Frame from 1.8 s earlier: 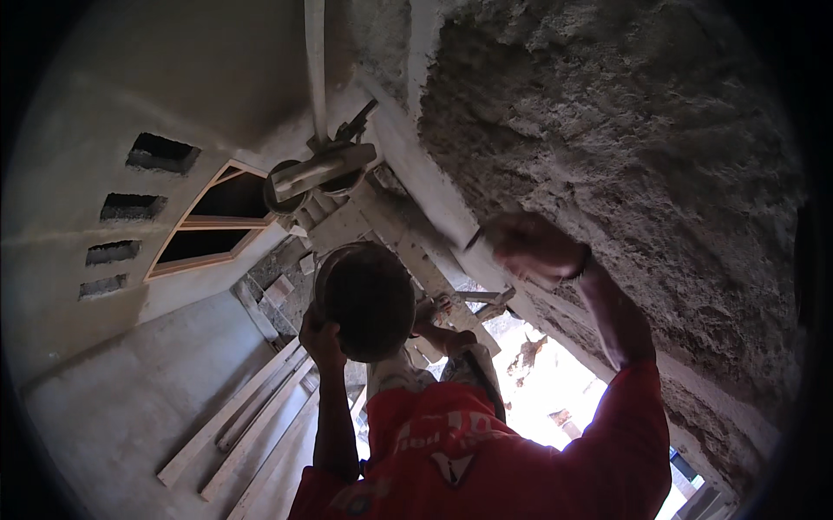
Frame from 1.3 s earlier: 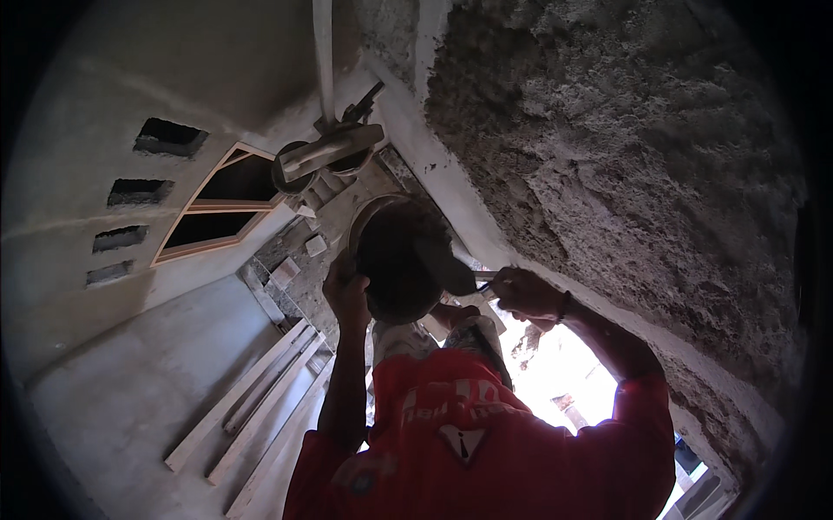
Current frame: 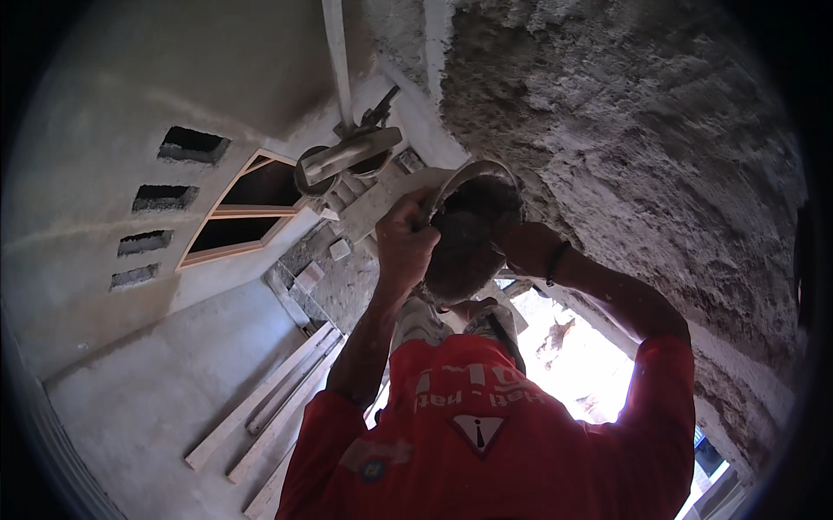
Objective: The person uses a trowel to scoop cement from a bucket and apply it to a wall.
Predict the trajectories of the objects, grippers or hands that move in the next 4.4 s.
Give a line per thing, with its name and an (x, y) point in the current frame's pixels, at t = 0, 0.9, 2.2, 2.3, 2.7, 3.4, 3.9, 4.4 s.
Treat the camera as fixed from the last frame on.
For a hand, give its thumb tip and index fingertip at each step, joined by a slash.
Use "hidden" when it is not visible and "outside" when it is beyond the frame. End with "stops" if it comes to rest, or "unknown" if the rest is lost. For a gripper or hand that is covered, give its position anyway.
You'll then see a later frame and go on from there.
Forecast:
pointed steel trowel: (462, 234) (431, 231) (473, 144) (472, 129) (317, 182) (594, 156) (472, 60) (525, 55)
cement-coated bucket: (466, 231) (432, 202) (337, 247) (338, 245) (340, 245) (375, 232) (397, 223) (373, 247)
left hand: (432, 230)/(433, 195) (386, 221)/(374, 188) (315, 273)/(304, 254) (316, 272)/(305, 256) (316, 261)/(307, 245) (348, 250)/(338, 229) (365, 247)/(354, 223) (346, 269)/(334, 245)
right hand: (508, 252)/(498, 237) (468, 262)/(468, 240) (512, 189)/(517, 167) (516, 172)/(521, 151) (406, 193)/(390, 153) (583, 177)/(586, 178) (500, 88)/(507, 78) (551, 94)/(559, 84)

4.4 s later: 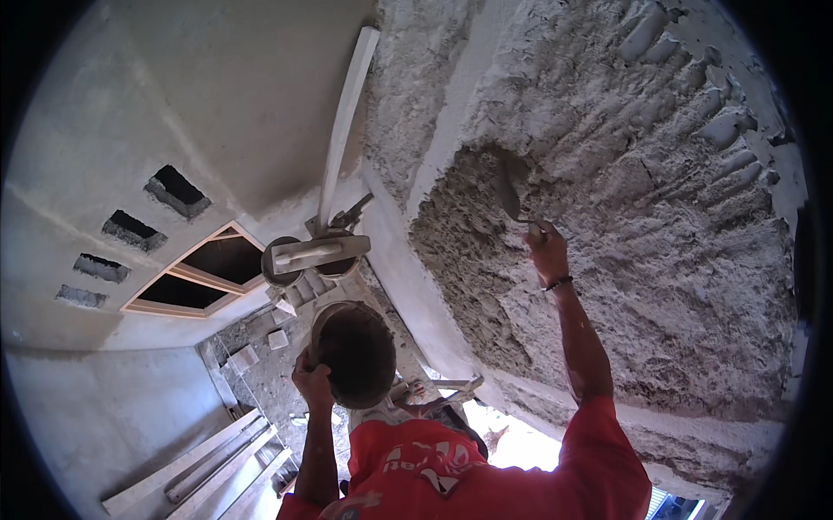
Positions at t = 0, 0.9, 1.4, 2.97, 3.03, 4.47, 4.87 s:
pointed steel trowel: (510, 199) (389, 267) (470, 304) (467, 320) (462, 326) (410, 322) (385, 317)
cement-coated bucket: (353, 354) (360, 352) (371, 342) (463, 335) (462, 338) (379, 326) (328, 326)
left hand: (326, 370)/(314, 345) (332, 366)/(324, 343) (338, 356)/(328, 330) (440, 331)/(448, 309) (443, 334)/(450, 311) (345, 339)/(337, 319) (302, 348)/(295, 343)
right hand: (526, 235)/(533, 225) (461, 303)/(446, 288) (505, 337)/(500, 329) (496, 333)/(490, 325) (494, 340)/(488, 332) (438, 363)/(436, 346) (412, 352)/(407, 337)

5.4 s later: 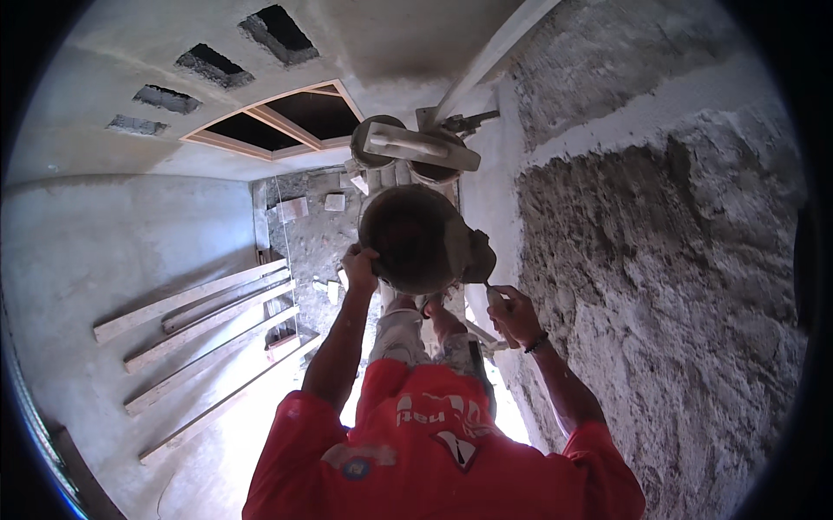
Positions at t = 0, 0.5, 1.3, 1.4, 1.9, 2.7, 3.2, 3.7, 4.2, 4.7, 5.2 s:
pointed steel trowel: (475, 260) (451, 219) (446, 202) (450, 200) (439, 195) (409, 138) (509, 220) (495, 233) (475, 222) (422, 207) (412, 216)
cement-coated bucket: (410, 239) (413, 225) (409, 214) stops
long wooden plastering float: (422, 148) (422, 148) (422, 148) (424, 147) (423, 121) (370, 136) (462, 126) (459, 144) (448, 149) (435, 160) (435, 160)
left hand: (375, 253)/(370, 245) (389, 235)/(387, 233) (393, 169)/(388, 153) (404, 155)/(406, 139) (399, 135)/(394, 120) (363, 156)/(353, 145) (457, 140)/(457, 125) (454, 146)/(450, 134) (444, 153)/(445, 139) (387, 215)/(377, 205) (392, 220)/(392, 203)
right hand: (490, 309)/(490, 291) (464, 258)/(464, 244) (457, 227)/(458, 218) (460, 227)/(461, 219) (457, 215)/(453, 209) (426, 165)/(424, 153) (501, 247)/(505, 242) (487, 263)/(493, 253) (479, 254)/(482, 242) (440, 230)/(439, 226) (417, 229)/(418, 225)

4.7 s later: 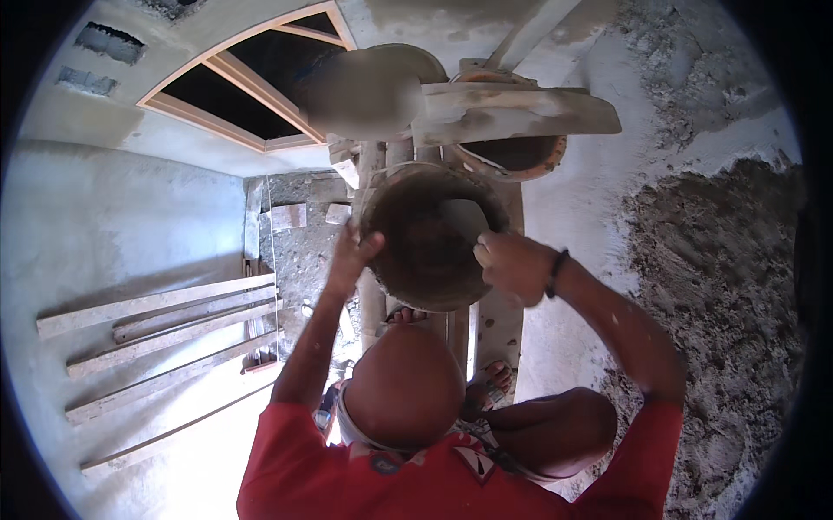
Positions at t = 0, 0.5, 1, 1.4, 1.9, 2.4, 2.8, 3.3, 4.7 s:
pointed steel trowel: (469, 224) (441, 241) (479, 245) (476, 244) (488, 249) (489, 281) (446, 253) (459, 189) (447, 204)
cement-coated bucket: (432, 237) (441, 230) (461, 228) (470, 226) (470, 231) (475, 244) (458, 227) (428, 223) (290, 333)
left hand: (383, 234)/(364, 209) (392, 246)/(397, 208) (418, 220)/(425, 176) (436, 212)/(437, 163) (450, 216)/(457, 171) (465, 244)/(492, 206) (429, 206)/(424, 170) (390, 228)/(369, 180) (284, 356)/(276, 359)
right hand: (506, 285)/(503, 273) (451, 274)/(452, 264) (491, 274)/(485, 261) (487, 274)/(479, 259) (499, 269)/(502, 263) (495, 295)/(487, 277) (488, 294)/(475, 270) (520, 263)/(500, 218) (476, 249)/(472, 226)

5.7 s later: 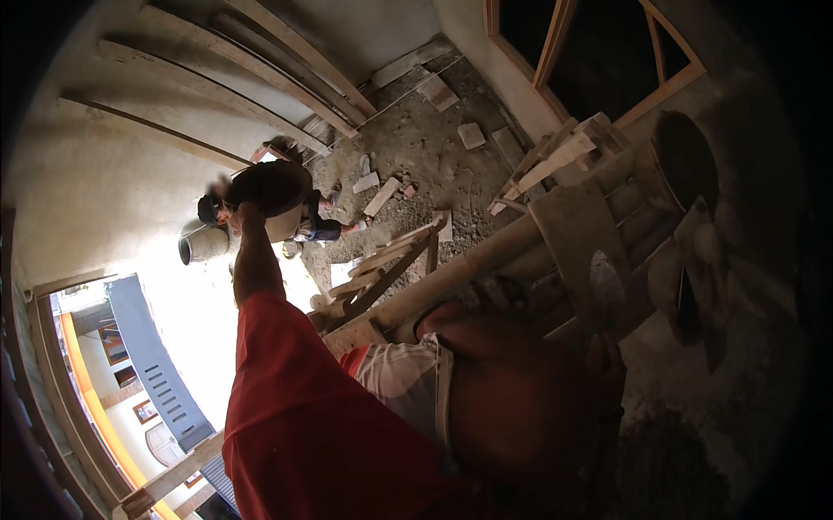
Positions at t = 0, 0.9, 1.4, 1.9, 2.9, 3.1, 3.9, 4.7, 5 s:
pointed steel trowel: (607, 292) (627, 319) (748, 281) (719, 215) (744, 213) (740, 213) (667, 176) (667, 168) (677, 179)
cement-coated bucket: (271, 195) (380, 149) hidden hidden hidden hidden hidden hidden hidden
cement-coated bucket: (679, 164) (679, 164) (680, 165) (677, 163) (655, 165) (650, 166) (662, 172) (663, 165) (683, 174)
long wooden plastering float: (704, 276) (704, 276) (703, 278) (702, 277) (698, 291) (693, 291) (689, 308) stops
left hand: (257, 221)/(249, 216) (578, 135)/(564, 115) (645, 128)/(637, 134) (642, 129)/(636, 137) (602, 142)/(600, 144) (594, 145)/(592, 149) (599, 149)/(591, 152) (611, 148)/(605, 150) (626, 136)/(627, 141)
right hand: (598, 342)/(599, 332) (596, 383)/(616, 366) (708, 318)/(722, 302) (702, 265)/(714, 252) (724, 258)/(733, 253) (719, 257)/(729, 253) (678, 225)/(677, 225) (684, 211)/(682, 209) (684, 212)/(681, 215)

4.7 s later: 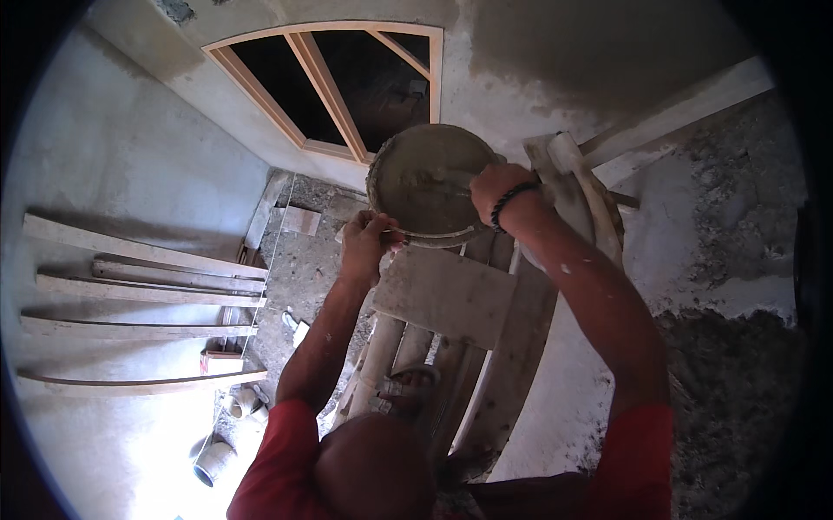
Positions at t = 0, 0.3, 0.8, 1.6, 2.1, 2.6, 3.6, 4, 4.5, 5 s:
pointed steel trowel: (442, 179) (458, 178) (608, 330) outside hidden hidden hidden hidden hidden hidden
cement-coated bucket: (433, 183) (448, 176) (472, 188) (500, 186) (616, 406) (636, 515) outside outside outside outside
left hand: (385, 213)/(386, 216) (383, 196)/(388, 198) (394, 131)/(400, 140) (422, 152)/(432, 157) (538, 353)/(522, 375) (615, 463)/(607, 480) (635, 477)/(641, 481) (573, 511)/(578, 511) outside outside
right hand: (489, 196)/(489, 194) (489, 198)/(492, 201) (606, 408)/(614, 386) unknown

